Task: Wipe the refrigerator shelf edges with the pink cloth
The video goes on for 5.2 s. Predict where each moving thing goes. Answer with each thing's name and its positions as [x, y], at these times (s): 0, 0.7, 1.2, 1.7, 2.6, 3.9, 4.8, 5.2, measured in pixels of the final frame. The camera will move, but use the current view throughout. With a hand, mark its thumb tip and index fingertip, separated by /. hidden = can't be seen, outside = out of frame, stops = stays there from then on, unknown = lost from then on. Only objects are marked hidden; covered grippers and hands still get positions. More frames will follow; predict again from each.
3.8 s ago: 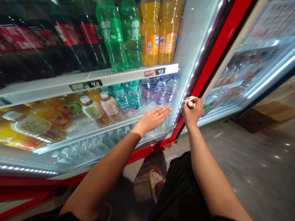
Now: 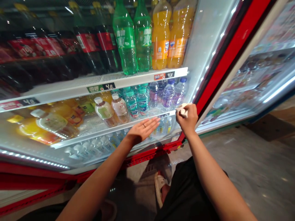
pale pink cloth: [183, 110] [180, 110] [187, 107] [186, 108] [173, 111] [170, 113] [168, 113] [167, 113]
left hand: [148, 129]/[158, 124] [147, 129]/[158, 124] [149, 129]/[161, 124] [150, 130]/[162, 124] [135, 132]/[147, 126] stops
right hand: [178, 111]/[181, 110] [176, 111]/[178, 109] [183, 109]/[183, 105] [182, 109]/[182, 105] [170, 114]/[169, 106] [166, 114]/[166, 110] [165, 115]/[164, 109] [164, 115]/[163, 110]

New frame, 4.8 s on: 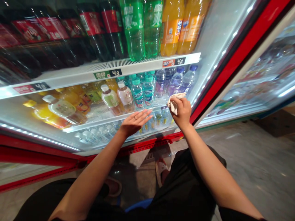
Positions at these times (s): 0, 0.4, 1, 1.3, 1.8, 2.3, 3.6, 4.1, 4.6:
pale pink cloth: [174, 103] [173, 103] [172, 103] [170, 103] stops
right hand: [171, 105]/[170, 99] [170, 105]/[169, 100] [170, 105]/[168, 100] [167, 105]/[166, 100] [165, 105]/[164, 100] [166, 105]/[164, 100] [165, 105]/[163, 101] [166, 105]/[164, 100] [167, 104]/[165, 99]

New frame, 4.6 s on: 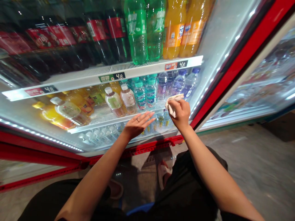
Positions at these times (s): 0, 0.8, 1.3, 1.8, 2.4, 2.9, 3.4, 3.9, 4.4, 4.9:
pale pink cloth: [172, 104] [172, 104] [168, 105] [163, 108] [155, 110] [151, 113] [148, 117] [145, 116] [139, 118] [136, 113]
left hand: [144, 123]/[155, 118] [144, 123]/[155, 118] [144, 123]/[155, 118] [140, 125]/[152, 119] [118, 127]/[130, 119] [113, 130]/[124, 122] [114, 132]/[123, 122] [106, 136]/[113, 127] [99, 138]/[107, 126] [110, 129]/[110, 118]
right hand: [170, 106]/[168, 101] [169, 107]/[167, 102] [166, 107]/[163, 103] [161, 109]/[159, 105] [153, 111]/[151, 109] [149, 112]/[147, 110] [146, 113]/[145, 111] [142, 112]/[141, 111] [139, 116]/[135, 110] [136, 118]/[134, 107]

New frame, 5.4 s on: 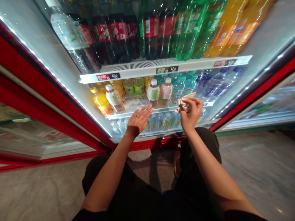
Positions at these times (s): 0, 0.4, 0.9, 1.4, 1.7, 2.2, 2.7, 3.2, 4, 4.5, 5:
pale pink cloth: [184, 103] [181, 106] [173, 106] [165, 106] [167, 107] [162, 107] [153, 108] [149, 110] [147, 111] [143, 112] [139, 113]
left hand: [144, 120]/[152, 109] [142, 121]/[150, 109] [138, 120]/[144, 110] [136, 122]/[143, 110] [135, 122]/[141, 110] [134, 121]/[140, 110] [134, 121]/[140, 110] [133, 121]/[137, 109] [131, 121]/[136, 108] [130, 121]/[134, 108] [126, 122]/[130, 108]
right hand: [182, 107]/[182, 102] [179, 109]/[180, 99] [173, 110]/[172, 101] [167, 110]/[163, 102] [167, 111]/[164, 103] [164, 111]/[160, 104] [157, 113]/[150, 107] [153, 115]/[146, 109] [150, 116]/[143, 110] [146, 116]/[139, 110] [141, 117]/[135, 112]

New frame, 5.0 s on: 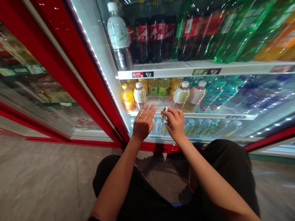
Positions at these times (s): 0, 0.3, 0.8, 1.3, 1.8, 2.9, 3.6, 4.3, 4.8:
pale pink cloth: [165, 114] [164, 114] [157, 114] [155, 113] [155, 112] [150, 115] [151, 114] [148, 115] [147, 114]
left hand: [149, 120]/[156, 107] [145, 120]/[150, 106] [136, 122]/[137, 109] stops
right hand: [166, 118]/[161, 112] [166, 119]/[161, 112] [160, 119]/[154, 112] [160, 118]/[152, 111] [160, 117]/[152, 110] [156, 120]/[147, 114] [156, 120]/[147, 112] [153, 121]/[144, 114] [153, 120]/[144, 113]

